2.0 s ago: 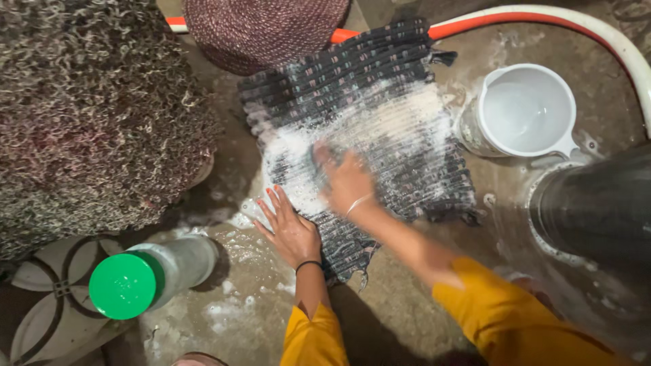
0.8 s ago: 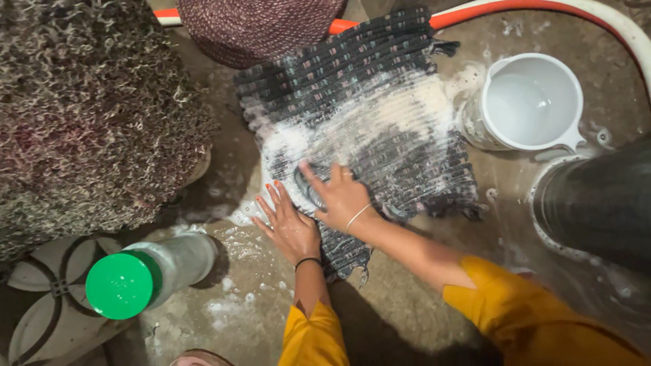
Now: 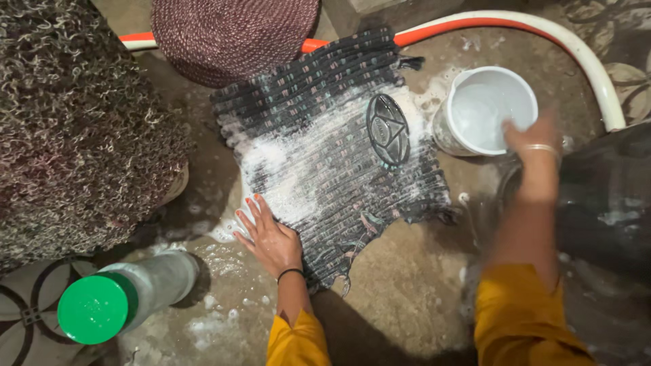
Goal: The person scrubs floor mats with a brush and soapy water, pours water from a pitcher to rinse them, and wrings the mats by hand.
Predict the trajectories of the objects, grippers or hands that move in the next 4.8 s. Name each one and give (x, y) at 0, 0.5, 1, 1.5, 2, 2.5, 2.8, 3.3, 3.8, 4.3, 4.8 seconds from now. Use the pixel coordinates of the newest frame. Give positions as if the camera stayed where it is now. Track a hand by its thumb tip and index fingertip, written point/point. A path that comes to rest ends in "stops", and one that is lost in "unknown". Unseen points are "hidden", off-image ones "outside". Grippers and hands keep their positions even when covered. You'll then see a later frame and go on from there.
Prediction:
oval scrub brush with teal bristles: (388, 130) (388, 130) (388, 130) (388, 130) (289, 178) (278, 182) (411, 114) (350, 133) (306, 157) (264, 189) (300, 179)
white plastic pitcher: (486, 114) (464, 131) (533, 90) (501, 92) stops
left hand: (277, 224)/(257, 194) (278, 224)/(257, 193) (277, 223)/(256, 193) (274, 221)/(253, 196) (274, 227)/(248, 199) (277, 224)/(252, 197) (276, 223)/(252, 197) (270, 224)/(244, 201) (272, 221)/(245, 197) (277, 219)/(251, 201) (273, 219)/(247, 196)
right hand: (511, 125)/(533, 120) (500, 103)/(505, 87) (546, 115)/(563, 85) (397, 132)/(430, 105) (300, 204)/(277, 164) (286, 197)/(266, 163) (378, 135)/(395, 91) (344, 159)/(336, 115) (311, 179)/(295, 140) (283, 199)/(270, 160) (315, 192)/(317, 153)

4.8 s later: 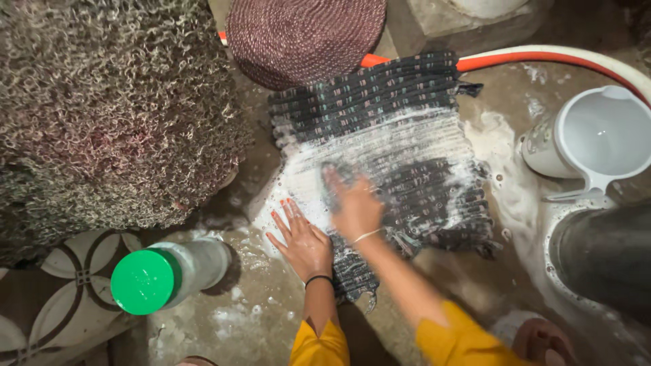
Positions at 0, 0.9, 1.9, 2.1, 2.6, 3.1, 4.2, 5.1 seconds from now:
oval scrub brush with teal bristles: (341, 190) (448, 145) (302, 186) (441, 135) (392, 165) (334, 199) (415, 172) (358, 195)
left hand: (309, 225)/(288, 199) (308, 225)/(286, 199) (305, 226)/(276, 208) (306, 222)/(279, 204) (307, 227)/(283, 202) (297, 226)/(264, 212) (345, 245)/(310, 229) (351, 245)/(317, 228)
right hand: (353, 204)/(360, 167) (424, 163)/(437, 118) (325, 202)/(306, 166) (412, 155)/(425, 112) (377, 189)/(378, 144) (339, 225)/(327, 184) (420, 200)/(409, 156) (359, 211)/(384, 176)

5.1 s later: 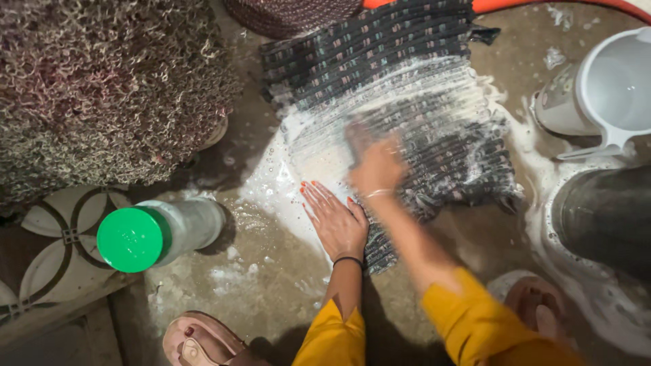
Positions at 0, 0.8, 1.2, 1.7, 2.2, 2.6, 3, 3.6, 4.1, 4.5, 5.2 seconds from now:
oval scrub brush with teal bristles: (363, 148) (381, 126) (312, 162) (381, 123) (435, 109) (422, 120) (319, 160) (341, 160) (356, 162) stops
white plastic pitcher: (607, 86) (607, 86) (607, 86) (607, 86) (607, 86) (607, 86) (607, 86) (607, 86) (626, 84) (524, 62) (558, 34)
right hand: (363, 166)/(393, 129) (376, 156)/(368, 113) (329, 178)/(327, 138) (373, 146)/(397, 111) (412, 139)/(439, 88) (399, 153)/(421, 110) (325, 176)/(312, 139) (349, 187)/(330, 141) (610, 106)/(575, 99) (500, 104)/(509, 91) (527, 74)/(525, 63)

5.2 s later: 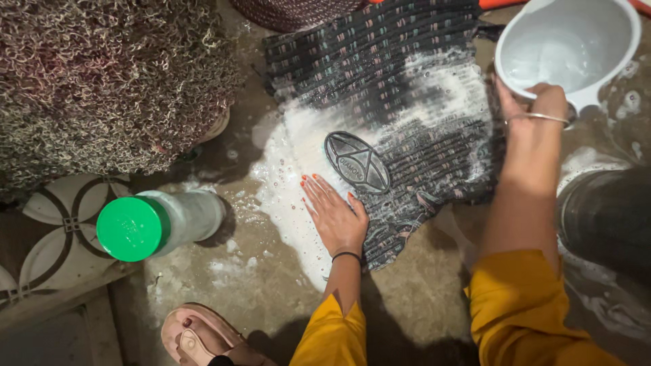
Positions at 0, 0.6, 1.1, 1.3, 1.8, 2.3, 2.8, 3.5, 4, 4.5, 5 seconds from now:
oval scrub brush with teal bristles: (357, 163) (357, 163) (351, 159) (386, 162) (379, 194) (373, 204) (403, 192) (360, 238) (370, 235) (437, 203) (493, 178)
white plastic pitcher: (565, 46) (589, 53) (602, 71) stops
left hand: (352, 197)/(313, 177) (350, 198)/(313, 177) (351, 200)/(315, 179) (344, 196)/(315, 176) (343, 195)/(316, 175) (342, 194)/(316, 173) (341, 195)/(313, 172) (345, 266)/(317, 190) stops
right hand: (532, 84)/(531, 73) (559, 91)/(548, 74) (358, 152)/(371, 114) (372, 179)/(384, 133) (380, 213)/(383, 165) (383, 217)/(393, 171) (396, 209)/(413, 161) (368, 254)/(366, 208) (376, 253)/(386, 206) (418, 219)/(448, 178) (451, 195)/(485, 157)

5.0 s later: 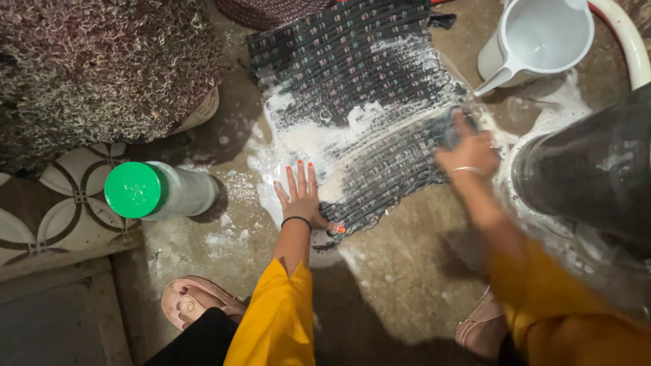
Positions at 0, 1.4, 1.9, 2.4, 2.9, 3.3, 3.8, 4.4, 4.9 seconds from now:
oval scrub brush with teal bristles: (459, 134) (364, 195) (353, 211) (382, 193) (404, 173) (379, 190) stops
white plastic pitcher: (538, 39) (538, 39) (538, 39) (538, 39) (538, 39) (538, 39) (545, 24) (441, 43) (497, 10)
right hand: (426, 157)/(450, 118) (374, 214)/(355, 176) (365, 226)/(353, 188) (382, 218)/(378, 179) (397, 199)/(397, 157) (382, 182)/(378, 164) (514, 44)/(496, 56) (435, 86)/(451, 65) (471, 55)/(457, 45)

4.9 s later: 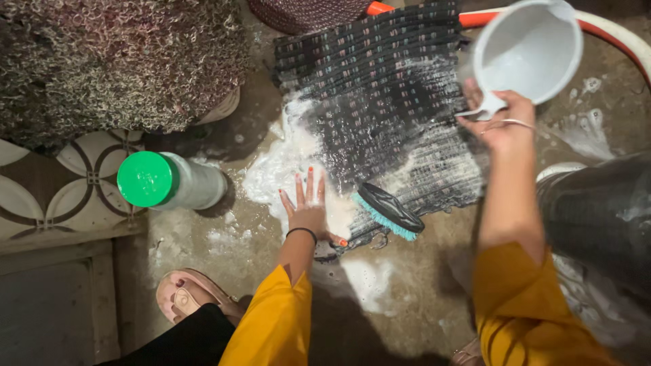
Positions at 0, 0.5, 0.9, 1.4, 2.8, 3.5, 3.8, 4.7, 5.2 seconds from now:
oval scrub brush with teal bristles: (389, 210) (389, 210) (363, 216) (350, 210) (423, 202) (487, 189) (361, 243) (449, 170) (468, 152)
white plastic pitcher: (524, 55) (565, 76) stops
left hand: (336, 246)/(318, 174) (341, 249)/(317, 175) (340, 246)/(316, 172) (336, 241)/(319, 171) (338, 243)/(317, 170) (316, 208)/(319, 166) (320, 210)/(320, 168) (326, 161)/(293, 162) (294, 119)/(289, 115)
right hand: (494, 92)/(481, 80) (449, 129)/(485, 131) (354, 231)/(370, 187) (358, 207)/(383, 181) (414, 228)/(419, 184) (453, 204)/(486, 162) (363, 262)/(368, 210) (441, 161)/(474, 142) (465, 142)/(463, 133)

